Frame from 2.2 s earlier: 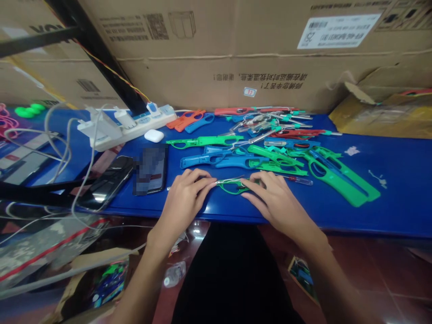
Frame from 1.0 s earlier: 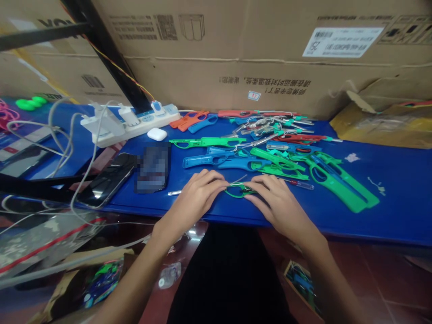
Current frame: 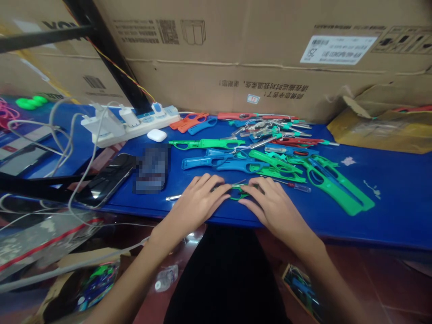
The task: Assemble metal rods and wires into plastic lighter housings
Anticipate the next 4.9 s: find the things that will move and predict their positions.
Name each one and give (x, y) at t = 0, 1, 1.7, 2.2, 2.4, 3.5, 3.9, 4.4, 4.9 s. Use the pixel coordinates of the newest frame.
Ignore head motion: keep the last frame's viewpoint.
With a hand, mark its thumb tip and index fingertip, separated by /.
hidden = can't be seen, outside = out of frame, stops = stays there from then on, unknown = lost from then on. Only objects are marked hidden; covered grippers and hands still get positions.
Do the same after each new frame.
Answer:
left hand: (228, 198)/(232, 186) (228, 198)/(232, 188) (233, 193)/(230, 190) (218, 194)/(219, 190) (219, 192)/(221, 193) (217, 193)/(229, 191) (221, 192)/(226, 188) stops

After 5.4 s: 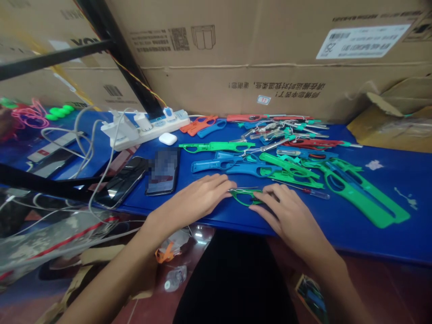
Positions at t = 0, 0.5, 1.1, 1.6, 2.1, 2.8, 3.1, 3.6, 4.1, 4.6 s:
left hand: (231, 197)/(236, 191) (231, 197)/(236, 194) (226, 195)/(238, 191) (227, 192)/(232, 192) (220, 191)/(230, 189) (227, 190)/(225, 174) (215, 183)/(219, 172) (156, 106)/(159, 99) (202, 77)/(203, 78) (196, 96)/(200, 100)
right hand: (254, 208)/(253, 197) (253, 208)/(253, 197) (253, 207)/(253, 197) (252, 205)/(249, 197) (258, 200)/(249, 193) (266, 196)/(259, 181) (272, 195)/(273, 174) (287, 188)/(286, 173) (293, 186)/(287, 190) (355, 100)/(337, 118)

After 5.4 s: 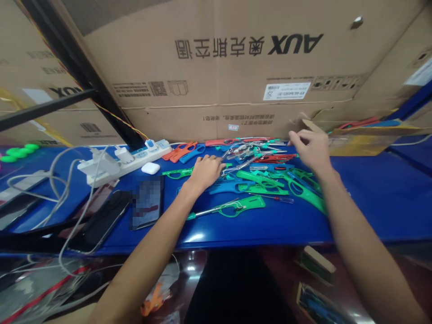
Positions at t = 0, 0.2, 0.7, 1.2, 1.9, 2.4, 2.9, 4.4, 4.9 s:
small teal plastic trigger: hidden hidden hidden hidden (240, 159) (231, 173) (229, 209) (235, 211) (234, 209)
left hand: (223, 165)/(222, 163) (219, 165)/(219, 162) (221, 164)/(221, 159) (223, 162)/(224, 151) (242, 164)/(246, 148) (227, 174)/(228, 182) (222, 208)/(223, 208) (231, 206)/(228, 210) (231, 206)/(229, 210)
right hand: (289, 133)/(289, 148) (279, 141)/(283, 154) (258, 173)/(259, 174) (244, 174)/(246, 174) (244, 164)/(243, 162) (252, 176)/(244, 166) (249, 215)/(243, 211) stops

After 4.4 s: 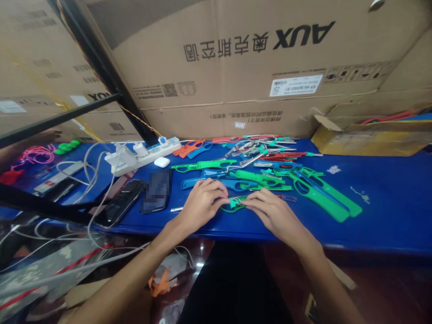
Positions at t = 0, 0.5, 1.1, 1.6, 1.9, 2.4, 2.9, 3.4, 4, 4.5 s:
left hand: (230, 199)/(227, 202) (230, 198)/(228, 202) (228, 197)/(225, 199) (229, 198)/(225, 198) (229, 198)/(226, 198) (226, 201)/(228, 201) (227, 211)/(225, 198) stops
right hand: (249, 205)/(239, 205) (248, 207)/(240, 205) (248, 207)/(239, 205) (249, 207)/(240, 205) (248, 207)/(240, 205) (247, 206)/(241, 204) (246, 208)/(239, 204) (243, 211)/(235, 200) stops

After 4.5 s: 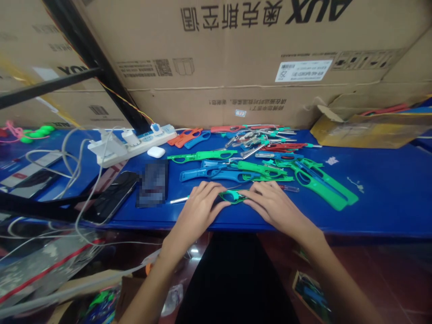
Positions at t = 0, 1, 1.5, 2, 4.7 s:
left hand: (229, 202)/(228, 192) (228, 202)/(226, 191) (220, 194)/(221, 196) (220, 194)/(220, 193) (230, 142)/(229, 141)
right hand: (246, 202)/(238, 194) (243, 205)/(238, 195) (244, 201)/(239, 196) (244, 205)/(243, 194) (338, 138)/(343, 151)

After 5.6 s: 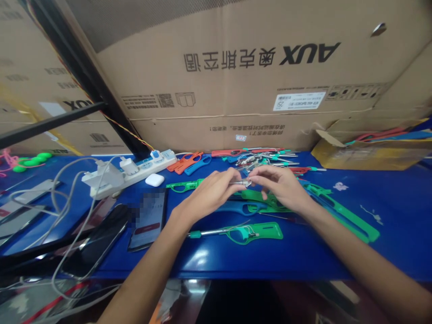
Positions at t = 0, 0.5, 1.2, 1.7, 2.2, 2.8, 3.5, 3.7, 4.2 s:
green lighter housing with metal rod: (246, 233) (246, 233) (246, 233) (246, 233) (246, 233) (250, 232) (251, 242) stops
small teal plastic trigger: (244, 232) (244, 232) (244, 232) (244, 232) (244, 232) (246, 232) (248, 241) (245, 243) hidden
clear lighter fuel tank: (244, 183) (242, 183) (243, 184) (248, 181) (256, 178) (266, 223) (264, 235) (261, 236) (260, 235)
left hand: (244, 185)/(240, 184) (243, 188)/(241, 183) (244, 185)/(239, 183) (246, 185)/(246, 180) (252, 179)/(258, 166) (246, 219)/(240, 224) (243, 230)/(243, 231) (246, 236)/(250, 232) (246, 239)/(250, 240)
right hand: (249, 179)/(250, 180) (249, 183)/(247, 185) (250, 184)/(248, 188) (259, 168)/(245, 164) (251, 186)/(247, 184) (271, 234)/(263, 221) (267, 244)/(258, 235) stops

